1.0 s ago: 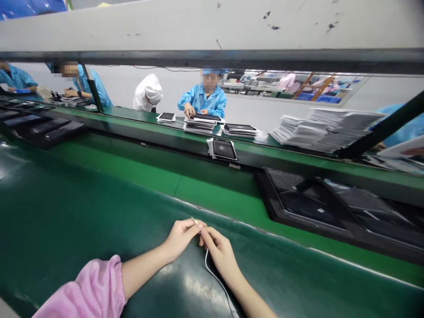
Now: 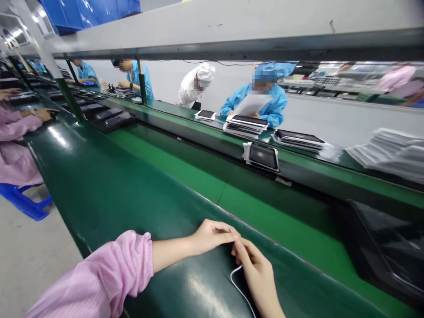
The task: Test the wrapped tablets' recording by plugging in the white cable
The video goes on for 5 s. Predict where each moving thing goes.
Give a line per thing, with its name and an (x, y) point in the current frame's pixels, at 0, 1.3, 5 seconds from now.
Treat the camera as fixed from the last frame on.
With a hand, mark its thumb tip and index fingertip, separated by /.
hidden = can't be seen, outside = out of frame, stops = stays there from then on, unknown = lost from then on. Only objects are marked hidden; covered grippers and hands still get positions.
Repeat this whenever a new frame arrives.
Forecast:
white cable with yellowish plug: (233, 279) (224, 275) (227, 272)
black compartment tray with two wrapped tablets: (111, 117) (111, 117) (162, 172)
left hand: (241, 237)/(237, 240) (209, 198)/(209, 197) (195, 221)/(193, 217)
right hand: (235, 241)/(230, 246) (218, 263)/(231, 286) (226, 250)/(222, 242)

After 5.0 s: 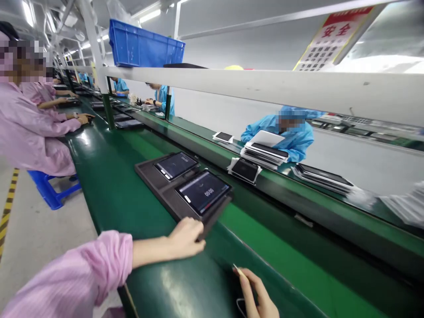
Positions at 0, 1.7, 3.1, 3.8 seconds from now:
white cable with yellowish plug: (238, 302) outside outside outside
black compartment tray with two wrapped tablets: (184, 187) outside outside outside
left hand: (209, 241)/(206, 237) (167, 257)/(171, 239) (203, 225)/(203, 212) (199, 245)/(200, 221)
right hand: (239, 278)/(235, 270) outside (264, 253)/(264, 254) outside

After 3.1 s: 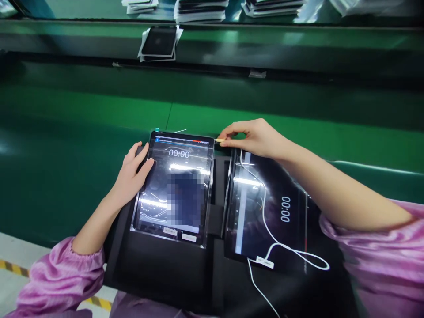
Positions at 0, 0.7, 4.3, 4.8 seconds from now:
white cable with yellowish plug: (272, 237) (273, 272) hidden (247, 248)
left hand: (152, 160)/(150, 144) (157, 183)/(150, 157) (178, 227)/(154, 171) (172, 244)/(169, 203)
right hand: (218, 143)/(219, 143) (260, 242)/(236, 226) unknown

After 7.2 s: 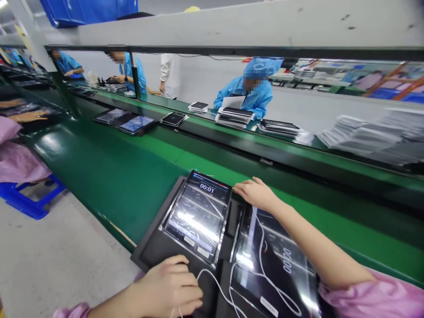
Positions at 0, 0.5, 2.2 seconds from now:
white cable with yellowish plug: (262, 269) (362, 313) hidden
left hand: (203, 304)/(196, 299) outside (255, 229)/(257, 221)
right hand: (236, 189)/(236, 195) outside unknown

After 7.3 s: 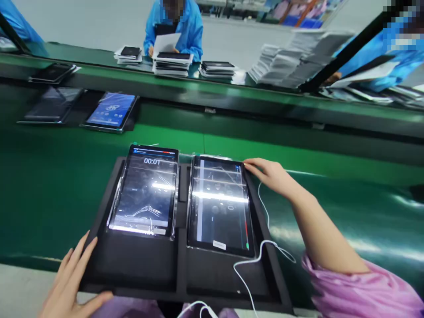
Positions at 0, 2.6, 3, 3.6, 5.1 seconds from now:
white cable with yellowish plug: (264, 243) hidden (195, 184) (184, 182) outside
black compartment tray with two wrapped tablets: (184, 225) (256, 136) stops
flat black tray with two wrapped tablets: (79, 109) (79, 109) (97, 111) (116, 111) (155, 230)
left hand: (101, 276)/(94, 241) (98, 130)/(99, 133) (95, 127)/(101, 131) (110, 122)/(114, 125) (149, 252)/(121, 268)

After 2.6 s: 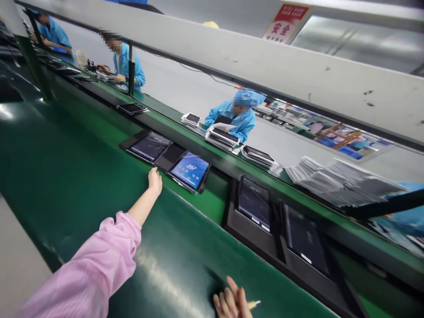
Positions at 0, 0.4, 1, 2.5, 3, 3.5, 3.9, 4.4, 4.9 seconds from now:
white cable with yellowish plug: hidden (221, 260) (207, 249) outside outside outside outside (204, 311) (207, 308)
flat black tray with two wrapped tablets: (169, 159) (173, 155) (182, 158) (191, 302) (193, 293) (196, 296) stops
left hand: (159, 163)/(157, 163) (156, 158)/(156, 161) (168, 158)/(167, 161) outside outside unknown

